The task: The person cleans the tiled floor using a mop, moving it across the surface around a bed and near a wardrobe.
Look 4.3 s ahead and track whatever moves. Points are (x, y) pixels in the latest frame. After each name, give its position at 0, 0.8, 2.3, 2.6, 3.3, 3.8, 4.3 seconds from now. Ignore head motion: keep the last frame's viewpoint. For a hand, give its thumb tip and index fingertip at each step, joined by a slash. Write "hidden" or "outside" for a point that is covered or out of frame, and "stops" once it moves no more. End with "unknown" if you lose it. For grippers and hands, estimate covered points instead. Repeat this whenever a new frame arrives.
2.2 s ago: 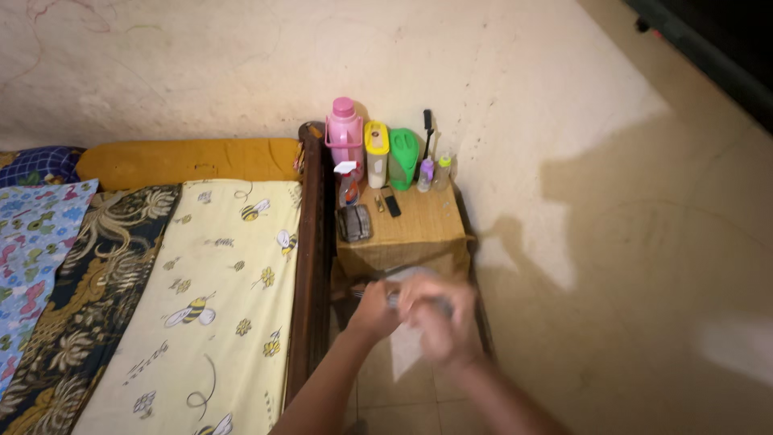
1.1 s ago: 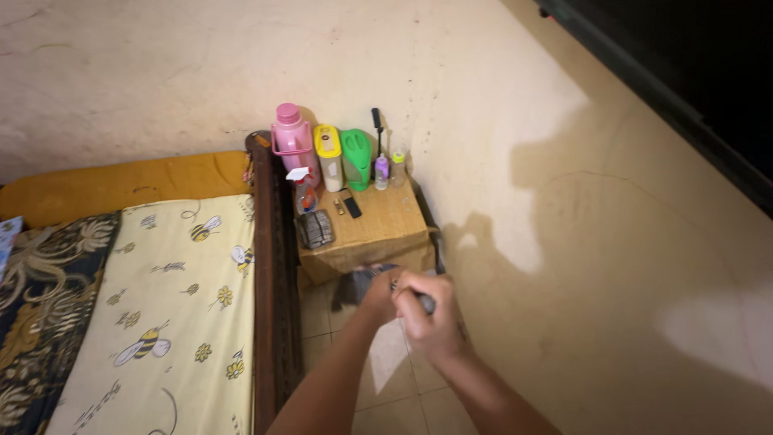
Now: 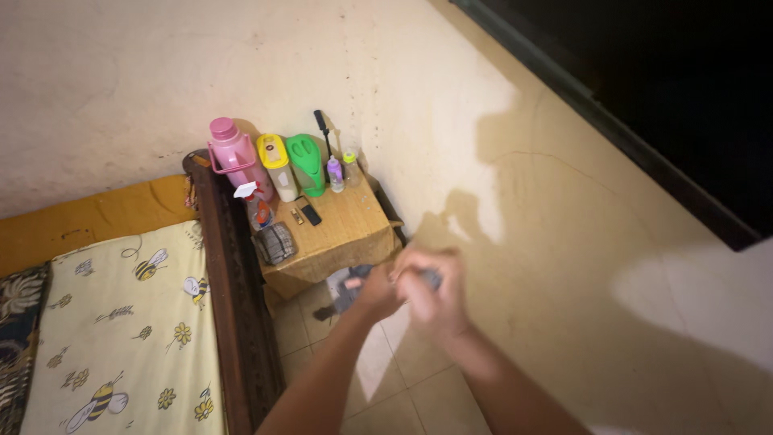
grey string mop with striped handle: (393, 278) (463, 281) (460, 299) (414, 300) (362, 295) (422, 291) (428, 310)
left hand: (417, 285)/(414, 274) (471, 286)/(464, 303) (468, 307)/(472, 301) (428, 304)/(421, 301) (377, 299)/(367, 301) (440, 305)/(439, 295) (454, 309)/(455, 304)
right hand: (408, 272)/(401, 285) (488, 230)/(488, 252) (491, 283)/(488, 297) (425, 314)/(432, 323) (392, 245)/(392, 267) (451, 216)/(456, 248) (408, 261)/(423, 287)

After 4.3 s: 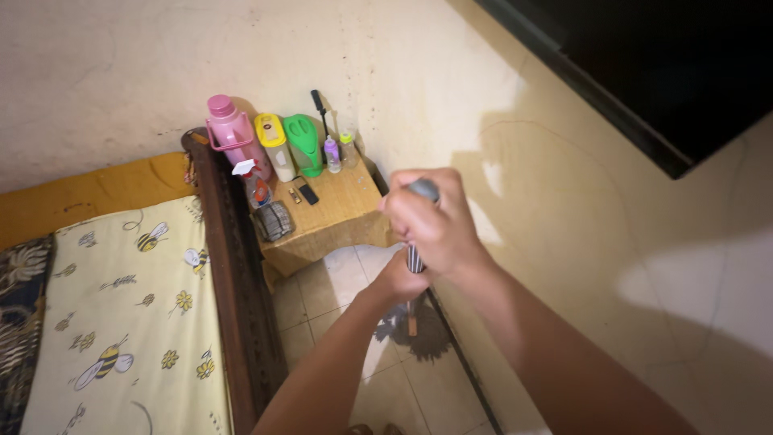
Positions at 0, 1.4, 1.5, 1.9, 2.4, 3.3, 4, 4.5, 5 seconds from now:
grey string mop with striped handle: (414, 261) (415, 281) (405, 278) (360, 282) (367, 300) (394, 325) (397, 396) (446, 382) (443, 396)
left hand: (442, 267)/(443, 263) (441, 275)/(438, 281) (430, 275)/(426, 281) (377, 276)/(368, 297) (385, 295)/(379, 313) (416, 317)/(406, 325) (406, 369)/(394, 393) (484, 387)/(484, 365) (444, 372)/(429, 382)
right hand: (391, 201)/(406, 226) (392, 235)/(405, 255) (384, 232)/(391, 254) (366, 218)/(384, 237) (388, 239)/(406, 266) (377, 299)/(393, 316) (457, 383)/(474, 412) (429, 434)/outside (495, 385)/(518, 411)

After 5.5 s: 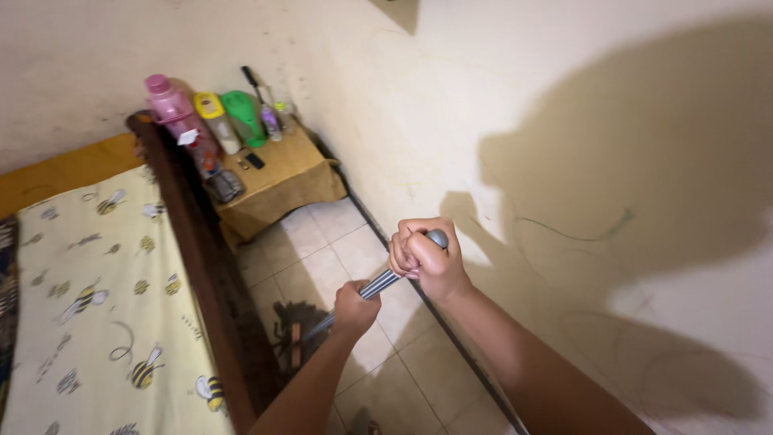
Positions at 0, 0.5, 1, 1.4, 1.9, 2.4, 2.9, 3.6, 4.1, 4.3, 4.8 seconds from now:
grey string mop with striped handle: (374, 286) (444, 253) (538, 280) (534, 303) (464, 262) (412, 303) (445, 382) (325, 368) (321, 385) (345, 391) outside
left hand: (373, 290)/(372, 298) (446, 262)/(443, 259) (533, 315)/(507, 311) (545, 332)/(560, 321) (456, 289)/(438, 288) (408, 311)/(405, 309) (473, 386)/(471, 374) (339, 358)/(333, 363) (350, 377)/(335, 374) (383, 390)/(358, 395) (377, 421)/(365, 431)
right hand: (412, 248)/(422, 261) (479, 243)/(479, 256) (605, 211)/(600, 245) (570, 204)/(583, 236) (514, 203)/(512, 226) (454, 301)/(450, 320) (450, 328)/(472, 370) (338, 363)/(337, 388) (329, 384)/(328, 411) (339, 363)/(351, 402) (329, 412)/outside

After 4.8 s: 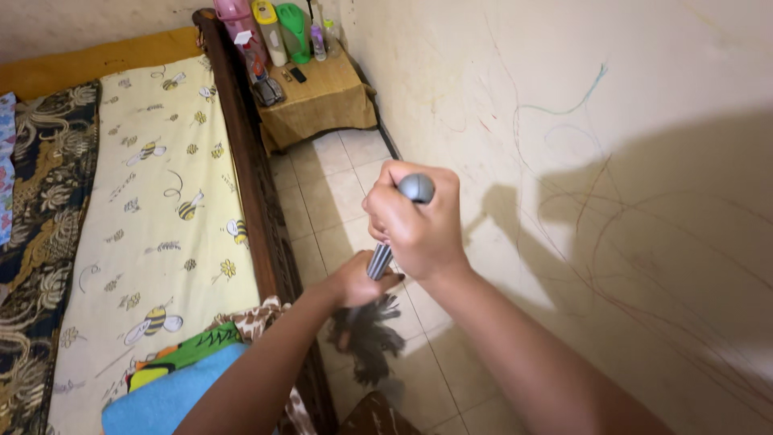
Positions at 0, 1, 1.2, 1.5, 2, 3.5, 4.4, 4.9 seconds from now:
grey string mop with striped handle: (378, 263) (400, 308) (391, 308) (385, 282) (397, 276) (472, 257) (511, 187) (519, 214)
left hand: (399, 281)/(386, 289) (418, 323)/(393, 334) (408, 313)/(387, 330) (393, 282)/(377, 294) (400, 279)/(398, 279) (475, 273)/(457, 282) (504, 220)/(497, 221) (501, 229)/(499, 234)
right hand: (380, 195)/(390, 217) (421, 215)/(440, 243) (406, 216)/(422, 246) (399, 228)/(422, 257) (429, 270)/(433, 292) (521, 215)/(521, 243) (570, 113)/(568, 134) (601, 189)/(591, 211)

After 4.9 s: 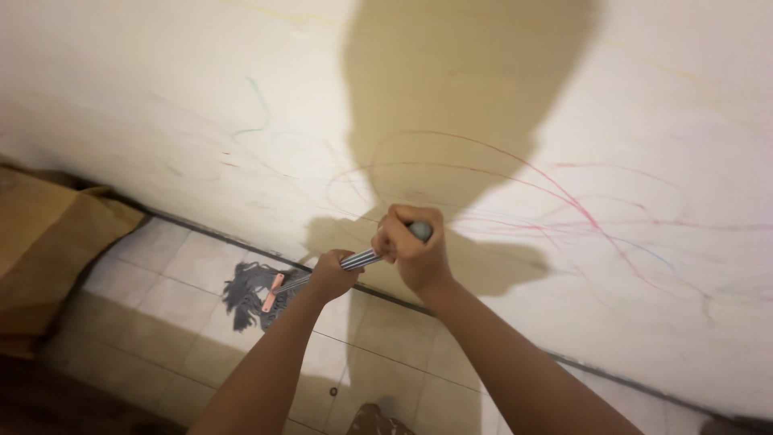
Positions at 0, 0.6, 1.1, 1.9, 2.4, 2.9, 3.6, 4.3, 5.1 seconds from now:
grey string mop with striped handle: (355, 261) (552, 323) (743, 428) (588, 393) (697, 421) outside outside outside outside
left hand: (357, 264)/(359, 268) (539, 322)/(534, 322) (698, 407)/(684, 408) (543, 368)/(522, 371) (647, 398)/(621, 394) outside (692, 411)/(652, 409) (709, 415)/(681, 421) outside
right hand: (387, 220)/(397, 246) (648, 271)/(667, 313) outside (747, 427)/outside outside outside outside outside outside

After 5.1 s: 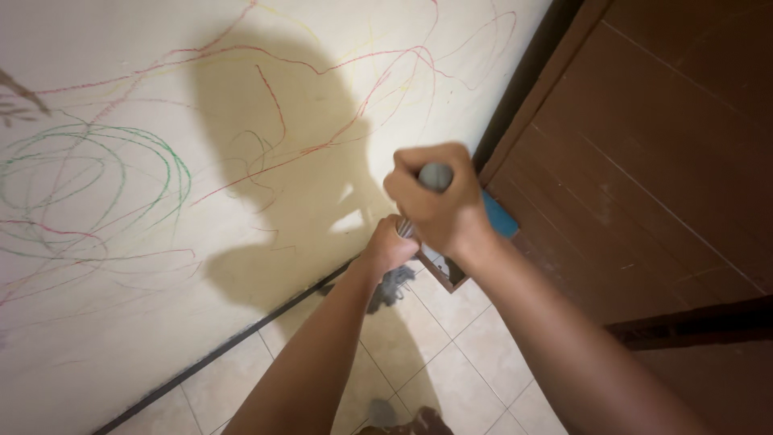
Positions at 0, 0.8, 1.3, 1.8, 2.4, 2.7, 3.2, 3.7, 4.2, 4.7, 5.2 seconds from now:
grey string mop with striped handle: (405, 228) (320, 265) (416, 225) (434, 218) (326, 268) (308, 293) (372, 263) (307, 309) (147, 427) (148, 429) outside
left hand: (424, 234)/(417, 236) (327, 270)/(324, 279) (423, 227)/(422, 228) (447, 221)/(437, 232) (337, 274)/(327, 285) (325, 295)/(315, 306) (408, 263)/(394, 267) (346, 288)/(341, 265) (203, 392)/(206, 408) (211, 392)/(214, 405) (245, 389)/(247, 363)
right hand: (399, 183)/(422, 206) (331, 204)/(358, 216) (439, 156)/(459, 184) (438, 150)/(455, 178) (328, 202)/(352, 218) (313, 241)/(337, 255) (317, 198)/(350, 220) (202, 278)/(233, 287) (47, 426)/outside (43, 417)/(77, 433) outside

